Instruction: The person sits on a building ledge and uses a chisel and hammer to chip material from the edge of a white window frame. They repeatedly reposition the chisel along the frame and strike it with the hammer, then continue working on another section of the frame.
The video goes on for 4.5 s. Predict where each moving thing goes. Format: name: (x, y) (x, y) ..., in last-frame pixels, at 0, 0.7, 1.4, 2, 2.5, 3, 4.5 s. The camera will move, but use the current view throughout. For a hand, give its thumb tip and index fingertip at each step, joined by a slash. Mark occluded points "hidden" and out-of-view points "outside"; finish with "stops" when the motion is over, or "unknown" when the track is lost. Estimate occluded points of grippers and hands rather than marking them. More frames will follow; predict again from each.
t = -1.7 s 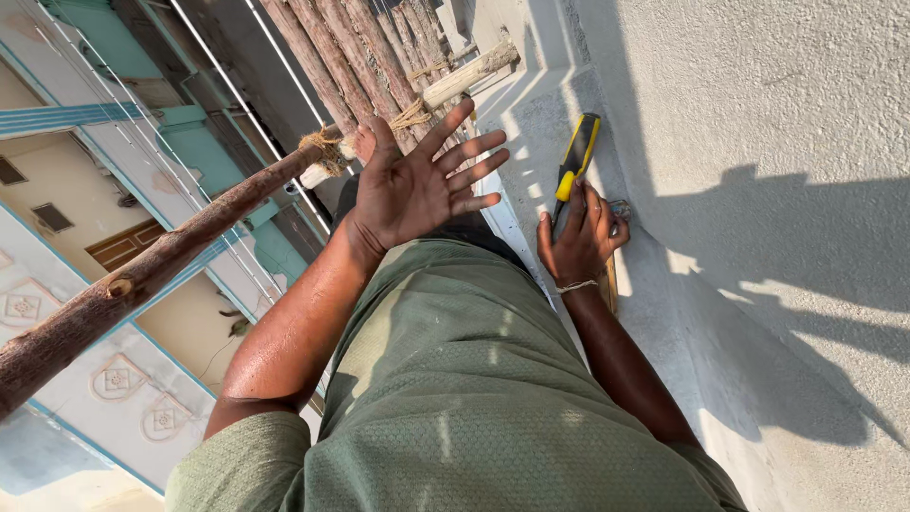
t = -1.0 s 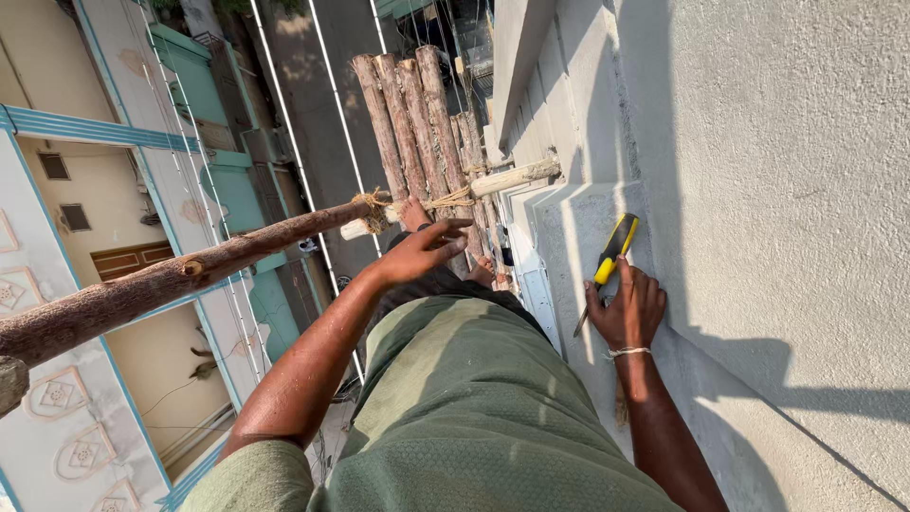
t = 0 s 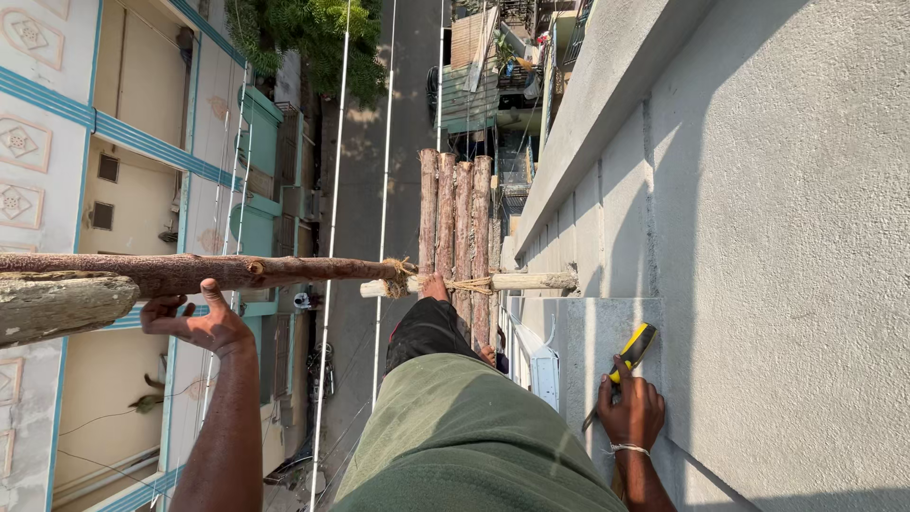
left hand: (216, 281)/(160, 302) (82, 246)/(72, 254) (80, 251)/(87, 257) (80, 244)/(69, 254) (80, 239)/(72, 246) (76, 242)/(61, 255) unknown

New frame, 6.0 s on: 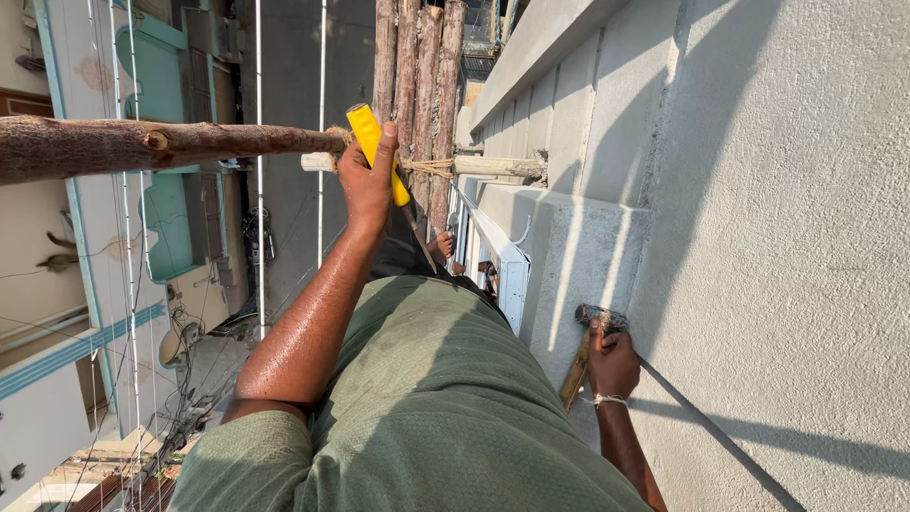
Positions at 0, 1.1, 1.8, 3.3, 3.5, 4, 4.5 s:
yellow-handled chisel: (391, 178) (475, 220) (484, 225) hidden hidden (482, 223) (483, 228)
wooden-handled hammer: (586, 348) (597, 344) (502, 132) hidden (412, 169) (450, 153) hidden
left hand: (391, 135)/(394, 149) (488, 214)/(482, 205) (496, 219)/(492, 217) (486, 218)/(484, 215) (489, 210)/(487, 208) (494, 217)/(492, 214) (495, 223)/(490, 220)
right hand: (589, 324)/(604, 343) (595, 341)/(617, 341) (534, 146)/(537, 162) unknown

